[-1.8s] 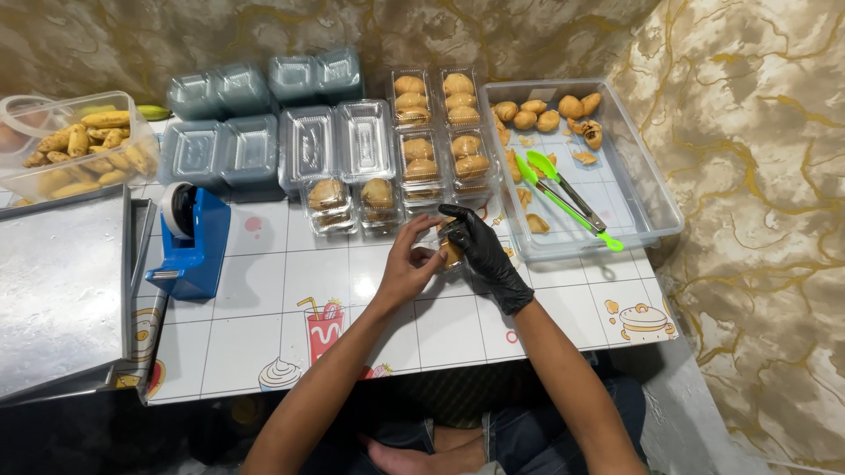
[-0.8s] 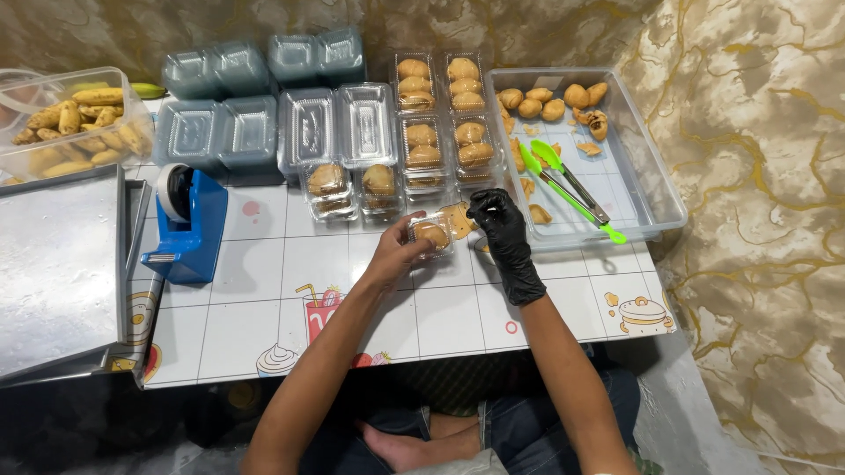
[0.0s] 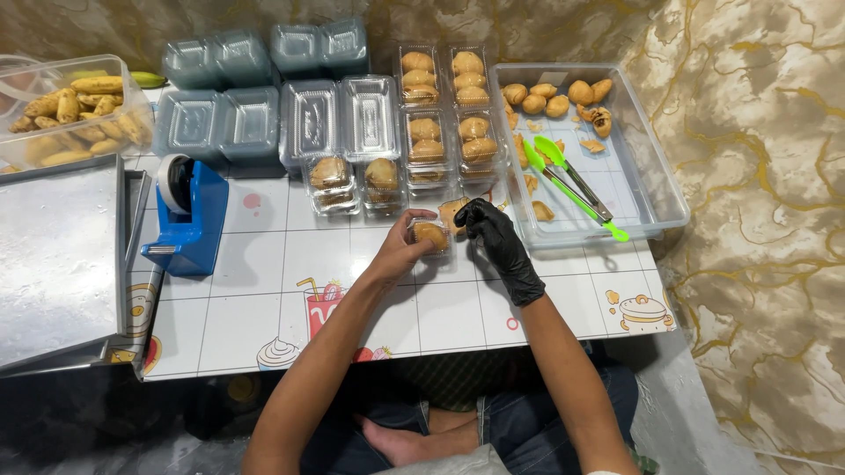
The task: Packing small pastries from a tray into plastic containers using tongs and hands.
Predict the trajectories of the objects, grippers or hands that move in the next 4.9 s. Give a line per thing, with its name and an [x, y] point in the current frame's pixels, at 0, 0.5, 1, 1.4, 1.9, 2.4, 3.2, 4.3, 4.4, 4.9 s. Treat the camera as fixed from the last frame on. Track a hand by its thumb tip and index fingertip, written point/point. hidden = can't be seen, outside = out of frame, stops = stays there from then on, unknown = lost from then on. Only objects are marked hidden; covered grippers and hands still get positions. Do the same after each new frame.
left hand: [436, 252]/[435, 217] [436, 249]/[432, 215] [434, 249]/[431, 216] [434, 249]/[431, 216] [434, 249]/[432, 216] [432, 249]/[432, 213] [434, 250]/[433, 214] [445, 235]/[426, 213] [440, 233]/[420, 211] [440, 230]/[418, 209]
right hand: [472, 219]/[471, 234] [466, 225]/[463, 233] [473, 222]/[468, 232] [464, 226]/[461, 238] [445, 233]/[460, 234] [453, 221]/[459, 233] [449, 233]/[448, 200] [450, 227]/[450, 195] [458, 219]/[461, 190] [447, 221]/[452, 197]

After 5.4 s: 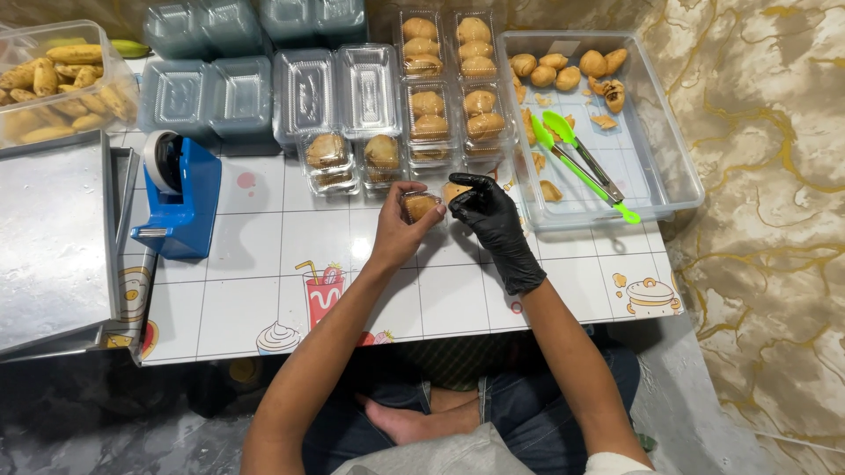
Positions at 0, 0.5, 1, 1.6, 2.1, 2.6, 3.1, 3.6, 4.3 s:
left hand: [446, 214]/[423, 191] [449, 215]/[428, 194] [446, 209]/[432, 194] [449, 214]/[428, 189] [447, 213]/[428, 196] [434, 199]/[430, 191] [437, 204]/[420, 187] [446, 208]/[424, 190] [438, 202]/[430, 197]
right hand: [450, 206]/[458, 172] [447, 209]/[452, 177] [471, 191]/[470, 176] [449, 205]/[451, 203] [446, 200]/[450, 199] [459, 198]/[442, 199] [445, 205]/[448, 191] [452, 199]/[458, 196] [469, 191]/[465, 198]

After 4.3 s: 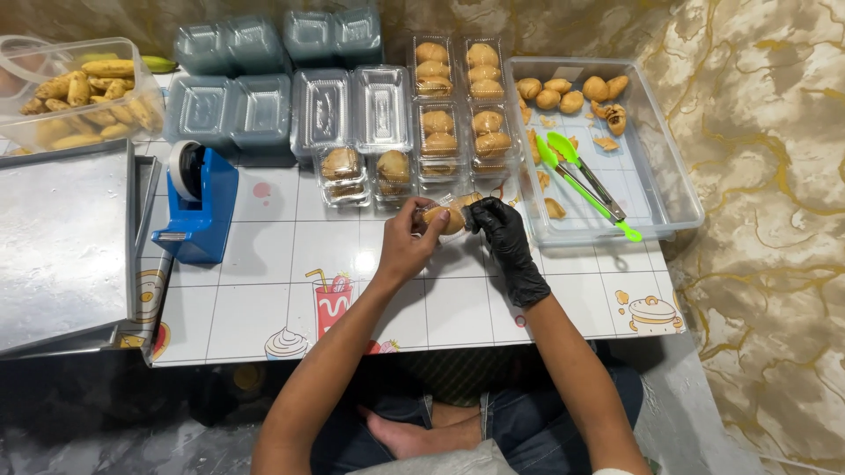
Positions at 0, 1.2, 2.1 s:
small clear plastic container with a pastry: [442, 219] [301, 184] [296, 189]
left hand: [445, 215]/[438, 210] [287, 175]/[268, 191] [350, 200]/[345, 143]
right hand: [474, 206]/[471, 213] [447, 214]/[458, 219] [447, 224]/[445, 215]

